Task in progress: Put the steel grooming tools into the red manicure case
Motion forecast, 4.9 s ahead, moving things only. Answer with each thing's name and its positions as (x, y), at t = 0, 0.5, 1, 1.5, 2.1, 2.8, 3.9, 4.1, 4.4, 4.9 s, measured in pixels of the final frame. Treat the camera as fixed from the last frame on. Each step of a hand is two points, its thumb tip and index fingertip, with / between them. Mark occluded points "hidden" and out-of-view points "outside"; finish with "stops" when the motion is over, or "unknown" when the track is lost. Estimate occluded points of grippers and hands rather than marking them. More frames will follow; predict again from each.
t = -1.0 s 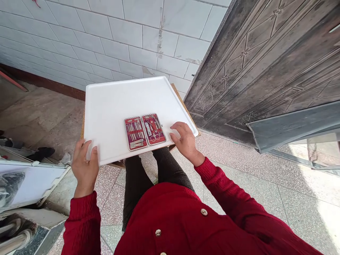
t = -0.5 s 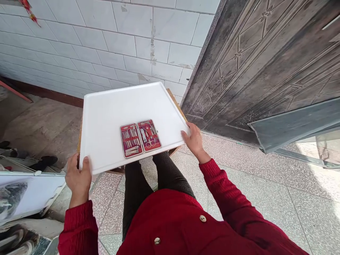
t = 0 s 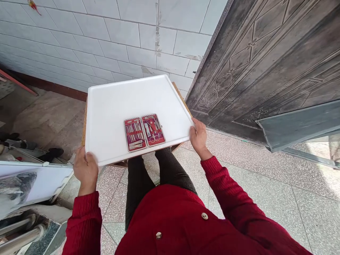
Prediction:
large steel nail clipper: (135, 145) (135, 145) (135, 145) (136, 146) (138, 147) (137, 134) (108, 128) stops
left hand: (88, 153)/(91, 146) (89, 154)/(91, 146) (117, 145)/(120, 139) (133, 150)/(129, 141) stops
right hand: (192, 128)/(190, 119) (193, 127)/(191, 119) (158, 139)/(155, 133) (140, 148)/(140, 145) (144, 145)/(144, 143) (146, 135)/(147, 135) (132, 125)/(130, 127) (133, 128)/(127, 132) (132, 128)/(129, 132) (131, 131)/(133, 133)

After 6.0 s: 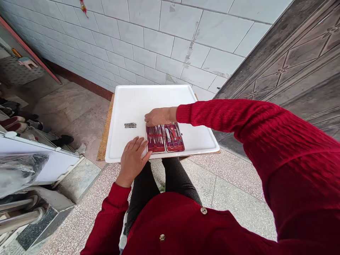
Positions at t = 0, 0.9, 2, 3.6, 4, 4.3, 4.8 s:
slim steel manicure tool: hidden hidden (150, 124) (133, 120) stops
right hand: (152, 125)/(152, 128) (151, 131)/(151, 132) (148, 124)/(151, 127) (135, 120)/(134, 119) (152, 127)/(155, 130) (153, 130)/(152, 128) (151, 128)/(149, 126)

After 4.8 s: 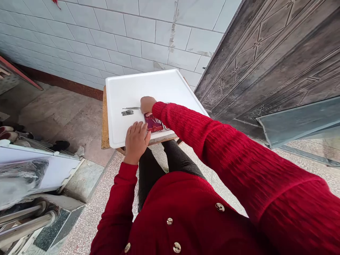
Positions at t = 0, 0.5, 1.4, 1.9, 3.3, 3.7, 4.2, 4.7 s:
slim steel manicure tool: hidden (149, 112) (133, 106) stops
flat steel manicure tool: hidden hidden hidden hidden (155, 114) (145, 106) (136, 106) (136, 105)
right hand: (147, 113)/(145, 113) (145, 111)/(146, 114) (131, 107)/(132, 109) (154, 113)/(157, 112) (151, 114)/(153, 117) (143, 104)/(144, 106) (141, 105)/(141, 107) (159, 110)/(157, 112)

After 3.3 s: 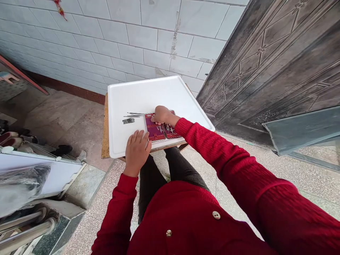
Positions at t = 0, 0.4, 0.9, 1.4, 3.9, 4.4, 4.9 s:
flat steel manicure tool: (156, 121) (146, 113) (137, 113) (137, 113) (137, 113) hidden hidden
steel nail file: hidden hidden hidden hidden (154, 116) (133, 114) (131, 112)
right hand: (153, 121)/(155, 124) (144, 111)/(145, 113) (142, 113)/(142, 115) (161, 118)/(159, 119) (154, 115)/(156, 117) (137, 112)/(136, 112) (138, 113)/(136, 109)

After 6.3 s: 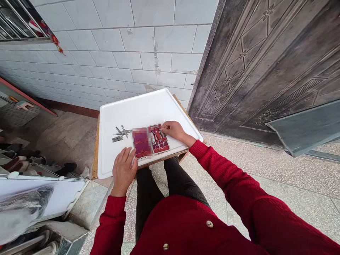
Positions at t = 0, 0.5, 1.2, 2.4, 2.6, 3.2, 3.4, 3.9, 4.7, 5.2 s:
steel tweezers: (161, 134) (161, 130) (162, 120) (161, 121) (161, 121) (161, 121) (161, 121) (161, 121) hidden hidden
steel cuticle nipper: hidden hidden (158, 136) (161, 116) (160, 116) (158, 118) (158, 118) (158, 118) hidden hidden
small steel nail clipper: (153, 139) (153, 139) (153, 139) (153, 139) (153, 139) (153, 138) (156, 144) (165, 124) stops
thin steel pick: hidden hidden hidden hidden hidden hidden hidden (162, 137) (160, 124) (159, 118)
left hand: (135, 158)/(135, 150) (136, 149)/(137, 144) stops
right hand: (161, 129)/(162, 130) (158, 127)/(156, 126) (164, 121)/(165, 121) (166, 110)/(166, 114) unknown

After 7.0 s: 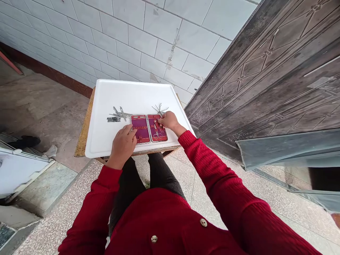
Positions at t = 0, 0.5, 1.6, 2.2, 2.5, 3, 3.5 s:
short steel manicure tool: (160, 123) (161, 108) stops
small steel scissors: (157, 133) (157, 133) (160, 135) (173, 113) (166, 111) stops
right hand: (159, 122)/(160, 125) (163, 110)/(164, 113) (164, 138)/(165, 139) (173, 117)/(175, 116) (168, 113)/(169, 115) stops

